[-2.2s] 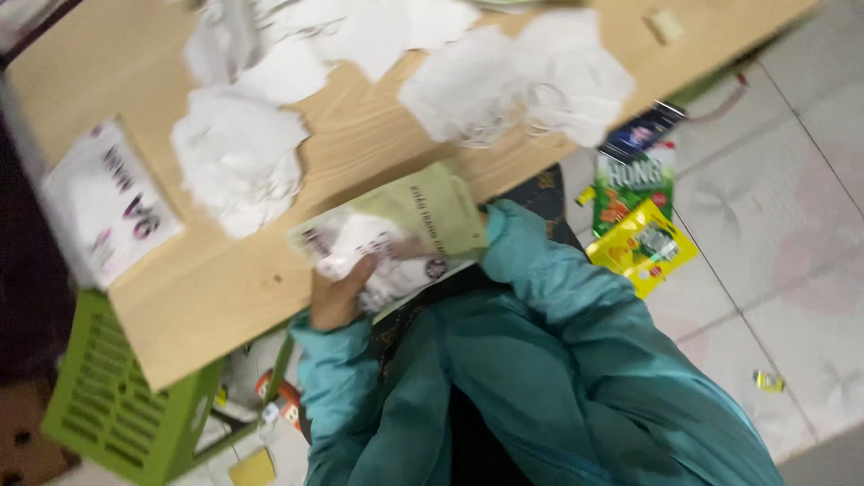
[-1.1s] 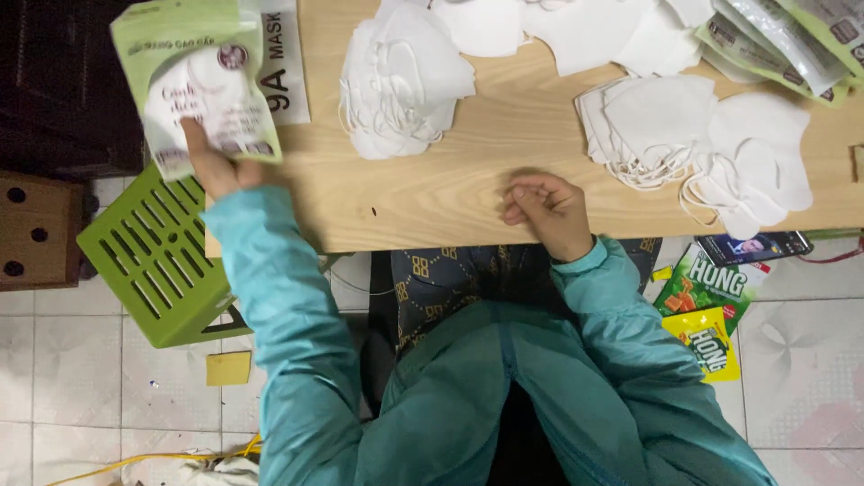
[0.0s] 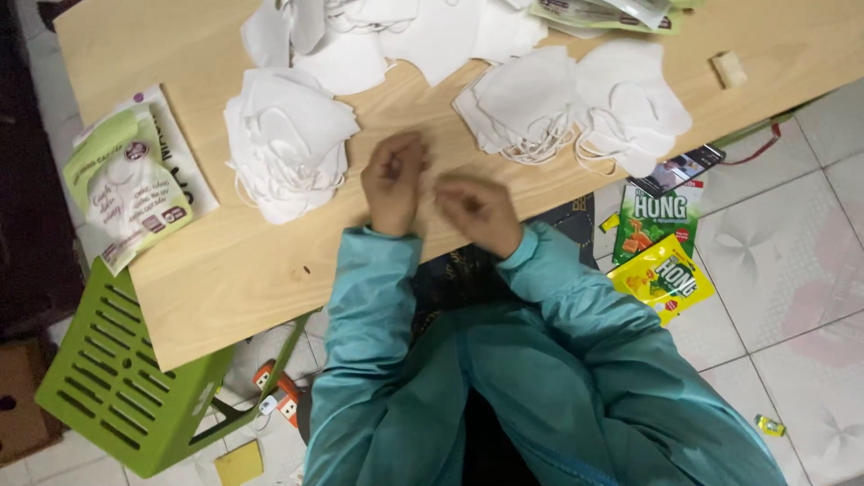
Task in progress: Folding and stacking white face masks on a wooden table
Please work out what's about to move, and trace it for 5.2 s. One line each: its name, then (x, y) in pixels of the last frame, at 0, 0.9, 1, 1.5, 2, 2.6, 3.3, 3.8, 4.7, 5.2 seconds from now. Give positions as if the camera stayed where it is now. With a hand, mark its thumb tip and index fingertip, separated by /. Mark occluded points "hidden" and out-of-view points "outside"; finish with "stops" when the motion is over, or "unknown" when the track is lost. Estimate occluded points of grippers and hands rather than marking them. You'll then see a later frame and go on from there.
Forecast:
stack of white face masks: hidden (452, 144) (441, 152) (443, 157) (441, 158) (440, 164) (452, 153) (432, 154) stops
left hand: (416, 146)/(415, 134) (426, 148)/(432, 138) (412, 149)/(420, 140) (409, 160)/(414, 147) (410, 153)/(414, 147) (405, 164)/(377, 137) (401, 156)/(425, 169) (389, 161)/(393, 149) (402, 157)/(379, 142) (396, 160)/(395, 150)
right hand: (442, 196)/(435, 180) (435, 186)/(432, 179) (471, 158)/(464, 152) (513, 130)/(517, 122) (494, 144)/(491, 127) (507, 141)/(510, 123) (453, 183)/(445, 172) (490, 142)/(503, 115) (487, 141)/(492, 150) (508, 123)/(508, 125)

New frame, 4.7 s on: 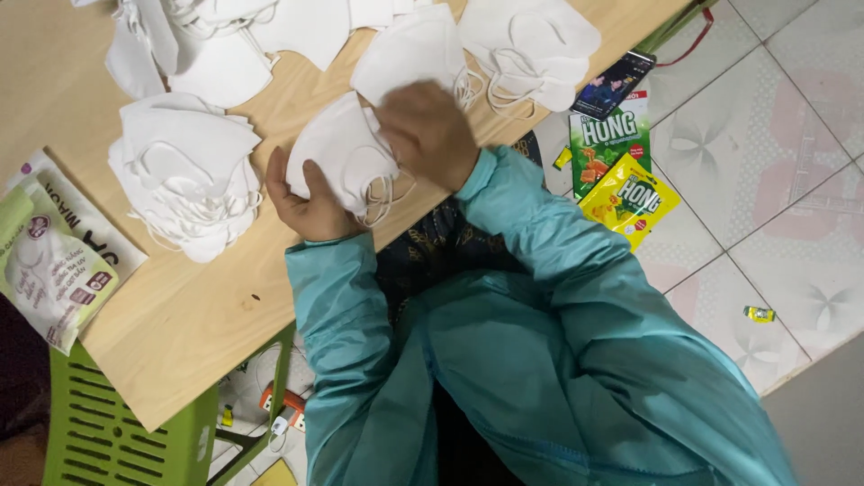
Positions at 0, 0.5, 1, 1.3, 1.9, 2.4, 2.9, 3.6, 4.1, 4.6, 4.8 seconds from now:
left hand: (305, 163)/(276, 153) (302, 166)/(298, 156) (292, 162)/(315, 145) (309, 164)/(310, 156) (305, 164)/(286, 151) (312, 163)/(282, 156) (309, 164)/(304, 156) (309, 163)/(274, 152) (310, 160)/(312, 153) (299, 169)/(294, 159) (301, 169)/(282, 156)
right hand: (381, 124)/(392, 131) (410, 94)/(411, 96) (358, 161)/(361, 164) (389, 118)/(390, 125) (444, 44)/(437, 54) (386, 97)/(390, 77) (404, 84)/(403, 76) (407, 97)/(413, 74) (387, 96)/(393, 100) (379, 107)/(386, 110) (402, 107)/(407, 89)

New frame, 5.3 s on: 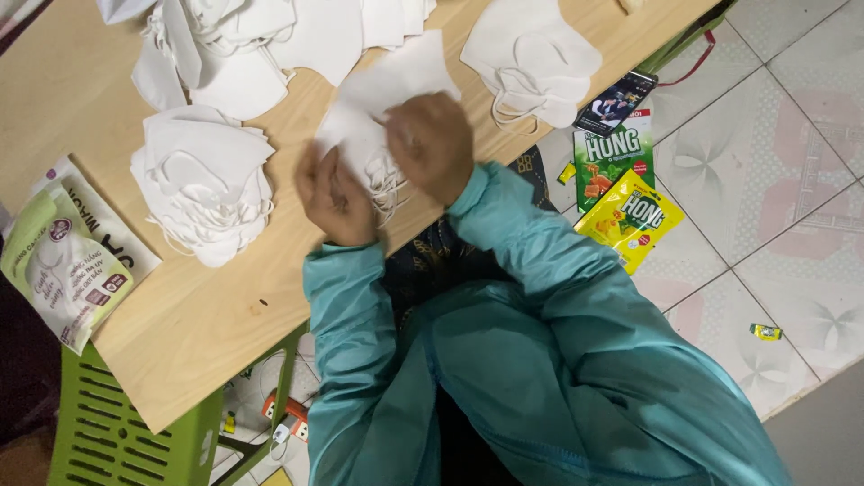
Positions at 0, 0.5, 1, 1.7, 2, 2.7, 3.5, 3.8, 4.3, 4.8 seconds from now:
stack of white face masks: (358, 151) (360, 145) (362, 150) (357, 144) (348, 150) (358, 153) (293, 197) (359, 176) (358, 180) (338, 179)
small bunch of white face masks: hidden hidden hidden hidden hidden hidden (370, 113) (410, 74) (402, 86) (402, 86)
left hand: (337, 165)/(335, 150) (323, 159)/(324, 147) (325, 162)/(295, 142) (315, 162)/(333, 153) (322, 162)/(324, 158) (303, 164)/(309, 151) (262, 216)/(233, 209) (317, 189)/(314, 174) stops
right hand: (389, 124)/(388, 122) (394, 111)/(399, 104) (391, 120)/(406, 106) (365, 168)/(369, 169) (372, 152)/(365, 152) (386, 124)/(385, 112) (360, 178)/(357, 151) (399, 115)/(407, 88) (416, 103)/(412, 101) (348, 196)/(343, 188)

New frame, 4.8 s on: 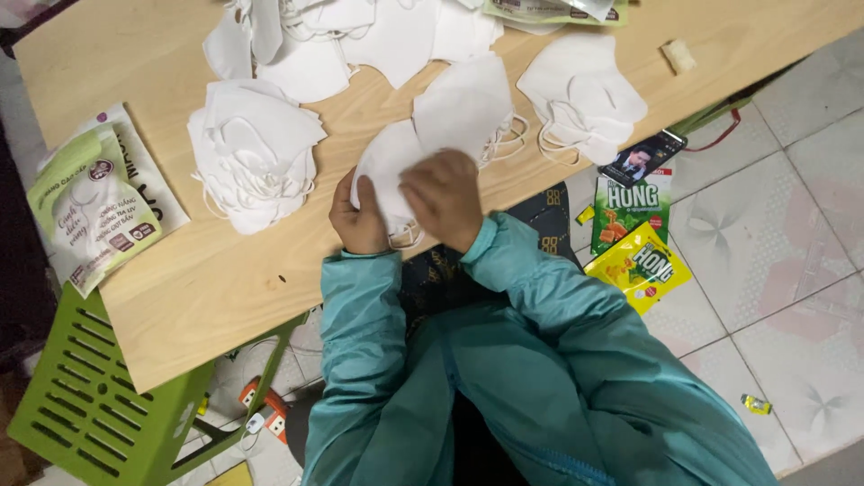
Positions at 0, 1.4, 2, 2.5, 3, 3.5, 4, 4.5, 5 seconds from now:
stack of white face masks: (391, 173) (402, 181) (404, 179) (389, 175) (388, 179) (397, 176) (394, 179) (406, 186) (388, 177)
left hand: (365, 181)/(363, 168) (362, 178)/(359, 168) (362, 178)/(366, 170) (352, 182)/(341, 168) (367, 178)/(362, 173) (347, 182)/(349, 175) (346, 179)/(351, 176) (352, 180)/(363, 166) (347, 179)/(344, 170)
right hand: (401, 189)/(398, 181) (472, 127)/(471, 114) (423, 191)/(419, 182) (451, 142)/(451, 129) (402, 201)/(395, 192) (441, 157)/(454, 123) (442, 155)/(446, 134) (428, 159)/(432, 152) (462, 117)/(488, 82)

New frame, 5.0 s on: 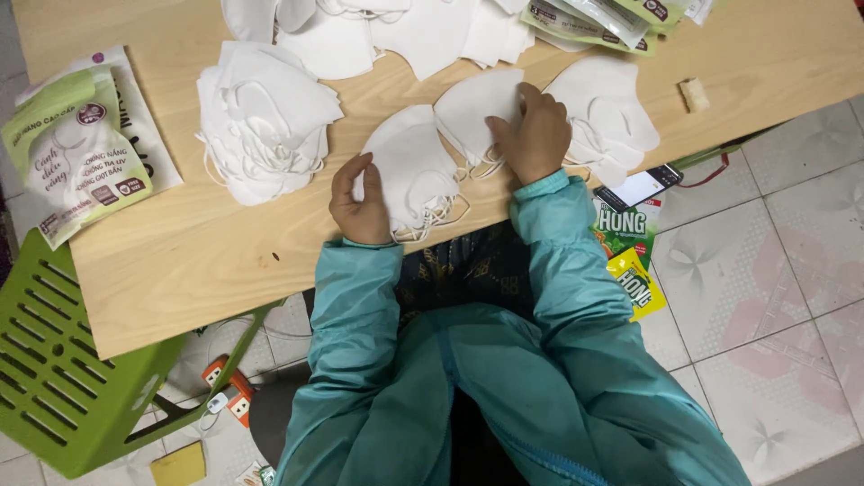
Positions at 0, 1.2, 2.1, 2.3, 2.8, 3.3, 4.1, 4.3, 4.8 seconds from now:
stack of white face masks: (410, 170) (411, 173) (414, 177) (415, 176) (416, 174) (354, 169) (402, 175) (407, 174) (403, 168)
small bunch of white face masks: (478, 111) (478, 111) (478, 111) (472, 115) (417, 152) hidden hidden hidden hidden
left hand: (369, 166)/(367, 156) (372, 168)/(367, 162) (379, 166)/(375, 162) (376, 167)/(374, 160) (349, 171)/(369, 157) (319, 183)/(301, 172) (382, 172)/(353, 150) (380, 173)/(379, 161) (372, 171)/(372, 161)
right hand: (489, 122)/(520, 91) (500, 120)/(515, 89) (492, 117)/(520, 88) (495, 119)/(508, 96) (434, 156)/(444, 132) (404, 212)/(416, 166) (476, 146)/(485, 125) (479, 139)/(482, 129) (409, 200)/(407, 185)

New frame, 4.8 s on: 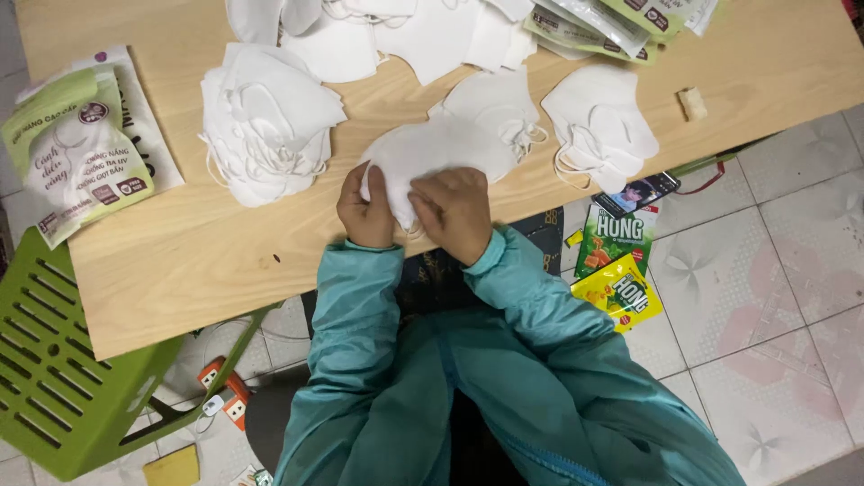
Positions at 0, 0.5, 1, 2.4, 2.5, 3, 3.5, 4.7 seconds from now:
left hand: (374, 171)/(375, 161) (351, 175)/(346, 167) (355, 176)/(362, 160) (359, 171)/(373, 162) (370, 172)/(370, 165) (364, 173)/(368, 159) (363, 171)/(371, 162) (376, 171)/(369, 166)
right hand: (411, 199)/(410, 185) (470, 186)/(464, 153) (500, 150)/(501, 149) (419, 189)/(416, 184) (393, 206)/(391, 201) (480, 154)/(480, 139) (438, 187)/(432, 175) (406, 210)/(401, 192)

